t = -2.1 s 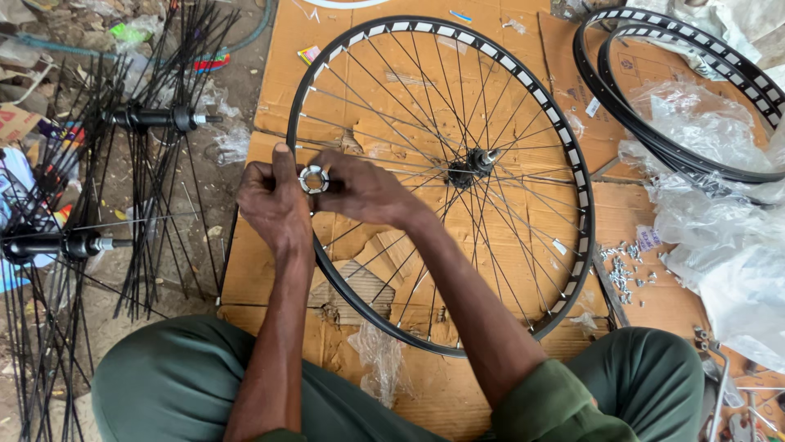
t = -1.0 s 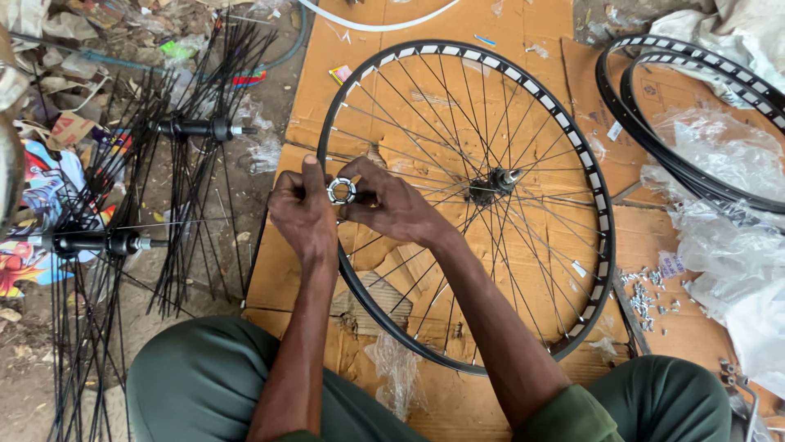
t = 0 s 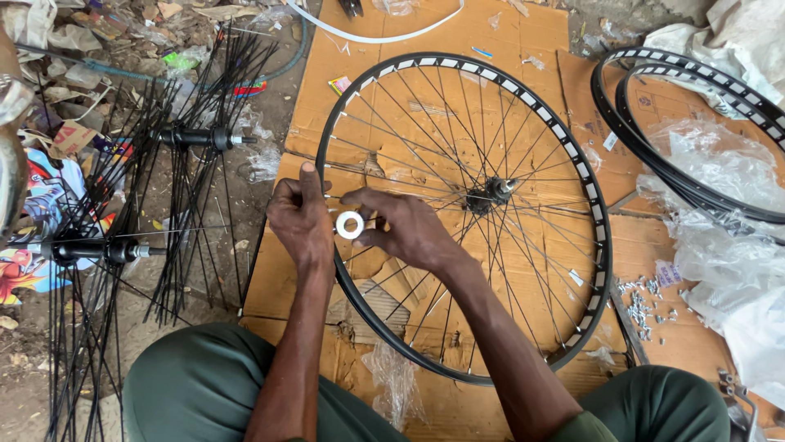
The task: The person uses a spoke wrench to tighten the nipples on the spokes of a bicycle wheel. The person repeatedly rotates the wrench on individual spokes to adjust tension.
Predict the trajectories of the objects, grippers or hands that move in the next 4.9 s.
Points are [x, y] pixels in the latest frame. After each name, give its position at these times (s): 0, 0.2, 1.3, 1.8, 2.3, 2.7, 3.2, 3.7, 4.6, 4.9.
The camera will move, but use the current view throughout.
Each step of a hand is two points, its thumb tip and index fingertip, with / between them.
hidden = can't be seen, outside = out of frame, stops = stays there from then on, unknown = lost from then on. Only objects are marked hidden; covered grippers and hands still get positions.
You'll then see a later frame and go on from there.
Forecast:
round silver spoke wrench: [350, 225] [345, 224] [344, 195] [342, 196] [338, 192] [352, 194] [339, 193] [341, 226] stops
left hand: [305, 166]/[316, 200] [307, 163]/[319, 195] [307, 168]/[314, 204] [308, 168]/[315, 205] [309, 169]/[317, 203] [306, 168]/[316, 199] [304, 168]/[312, 203] [299, 164]/[317, 218] [302, 166]/[326, 212] [302, 167]/[327, 213]
right hand: [353, 242]/[344, 203] [354, 228]/[356, 217] [346, 205]/[360, 183] [343, 208]/[362, 178] [331, 205]/[344, 196] [341, 204]/[347, 189] [342, 214]/[352, 201] [348, 241]/[330, 212] [336, 239]/[343, 205] [334, 244]/[335, 221]

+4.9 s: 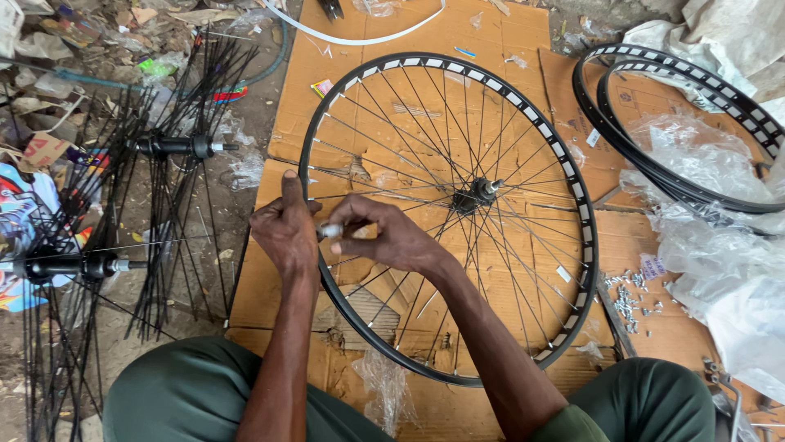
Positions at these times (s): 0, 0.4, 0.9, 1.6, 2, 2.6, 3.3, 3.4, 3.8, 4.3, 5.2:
round silver spoke wrench: [330, 230] [329, 228] [328, 228] [327, 230] [328, 230] [346, 223] hidden hidden hidden [352, 221] [331, 224]
left hand: [286, 173]/[314, 218] [287, 173]/[310, 222] [288, 172]/[312, 218] [285, 171]/[307, 223] [286, 172]/[309, 221] [281, 171]/[307, 216] [292, 186]/[289, 184] [314, 213]/[290, 207] [295, 233]/[310, 236] [289, 217]/[301, 231] [296, 215]/[308, 227]
right hand: [321, 249]/[321, 226] [326, 252]/[327, 227] [322, 239]/[330, 231] [328, 251]/[330, 226] [327, 242]/[337, 224] [359, 241]/[364, 219] unknown

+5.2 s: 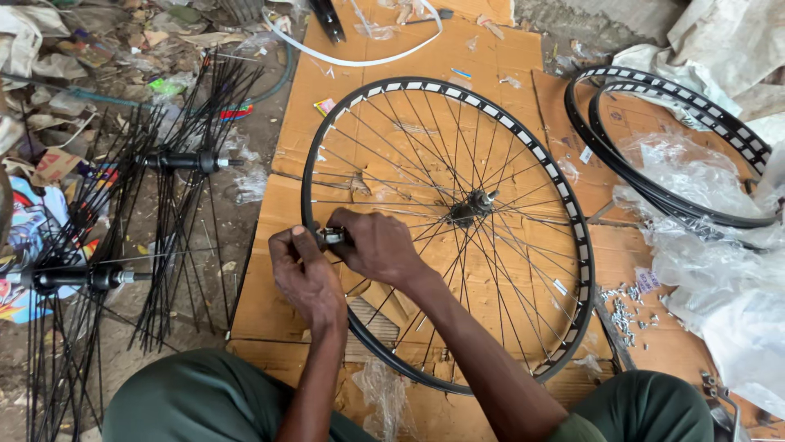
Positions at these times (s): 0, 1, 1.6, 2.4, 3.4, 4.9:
round silver spoke wrench: [331, 237] [328, 234] [322, 233] [343, 232] [348, 251] [336, 256]
left hand: [298, 228]/[309, 240] [296, 225]/[305, 248] [293, 226]/[301, 253] [283, 229]/[308, 262] [280, 222]/[315, 249] [274, 221]/[319, 237]
right hand: [335, 250]/[337, 226] [325, 251]/[331, 231] [324, 239]/[334, 228] [335, 247]/[343, 234] [349, 271]/[340, 241] [328, 269]/[331, 249]

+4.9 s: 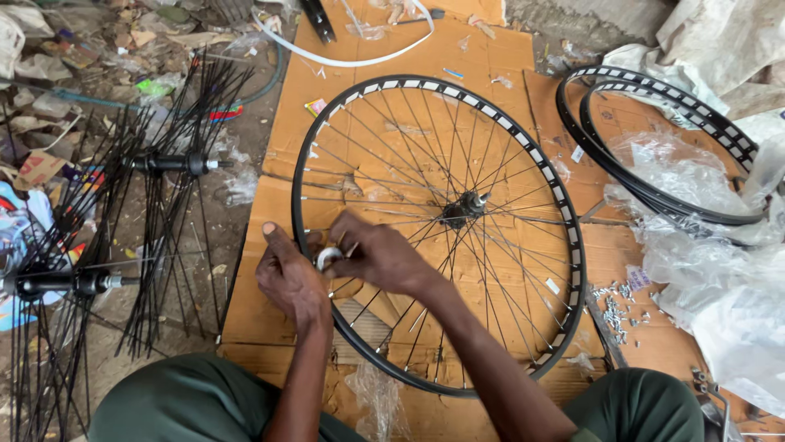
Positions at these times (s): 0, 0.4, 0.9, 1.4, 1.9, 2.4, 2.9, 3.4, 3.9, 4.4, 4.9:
round silver spoke wrench: [329, 258] [330, 260] [330, 261] [328, 261] [328, 261] [327, 257] [340, 225] [328, 240] stops
left hand: [265, 223]/[311, 239] [266, 224]/[308, 249] [262, 224]/[313, 239] [263, 221]/[311, 237] [269, 218]/[305, 252] [277, 218]/[311, 237] [284, 221]/[300, 244] [286, 221]/[304, 255] stops
right hand: [320, 270]/[323, 251] [323, 274]/[320, 248] [330, 269]/[331, 253] [328, 270]/[326, 253] [326, 271]/[326, 251] [334, 279]/[343, 265] [337, 244]/[333, 215] [328, 255]/[332, 231] stops

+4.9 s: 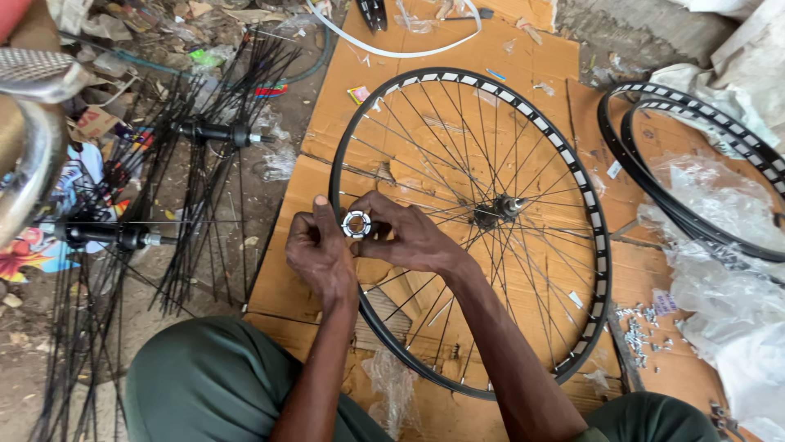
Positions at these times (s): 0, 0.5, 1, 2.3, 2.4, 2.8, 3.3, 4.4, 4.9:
round silver spoke wrench: [356, 223] [354, 224] [359, 222] [349, 227] [353, 224] [359, 197] [354, 195] [372, 247] [351, 188]
left hand: [318, 198]/[332, 233] [319, 197]/[330, 233] [320, 195]/[329, 234] [324, 198]/[334, 203] [325, 199]/[335, 202] [324, 196]/[336, 199] [325, 194]/[335, 195] [323, 193]/[335, 202] [325, 194]/[333, 195]
right hand: [358, 246]/[358, 222] [354, 237]/[354, 220] [359, 242]/[371, 227] [348, 232]/[358, 229] [354, 242]/[366, 233] [355, 207]/[358, 188] [339, 205]/[360, 189] [375, 266]/[363, 236] [348, 206]/[353, 190]

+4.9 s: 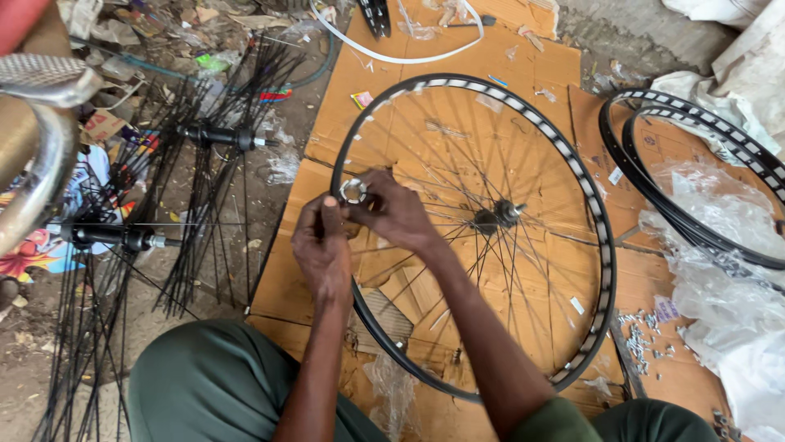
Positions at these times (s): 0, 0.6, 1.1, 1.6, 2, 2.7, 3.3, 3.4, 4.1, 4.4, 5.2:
round silver spoke wrench: [353, 192] [356, 193] [356, 198] [356, 198] [357, 199] [356, 191] [356, 193] [356, 194] [365, 227] [353, 226] [352, 225]
left hand: [328, 197]/[336, 198] [330, 197]/[341, 185] [328, 199]/[340, 192] [328, 200]/[339, 190] [329, 198]/[337, 191] [332, 201]/[341, 198] [330, 201]/[340, 193] [329, 201]/[339, 194] [323, 200]/[331, 232] stops
right hand: [351, 210]/[356, 194] [354, 206]/[362, 184] [359, 209]/[369, 194] [352, 211]/[359, 195] [350, 211]/[359, 195] [352, 203]/[365, 198] [356, 208]/[360, 189] [354, 205]/[359, 188] [367, 244]/[361, 212] [362, 233]/[366, 216] [359, 237]/[370, 214]

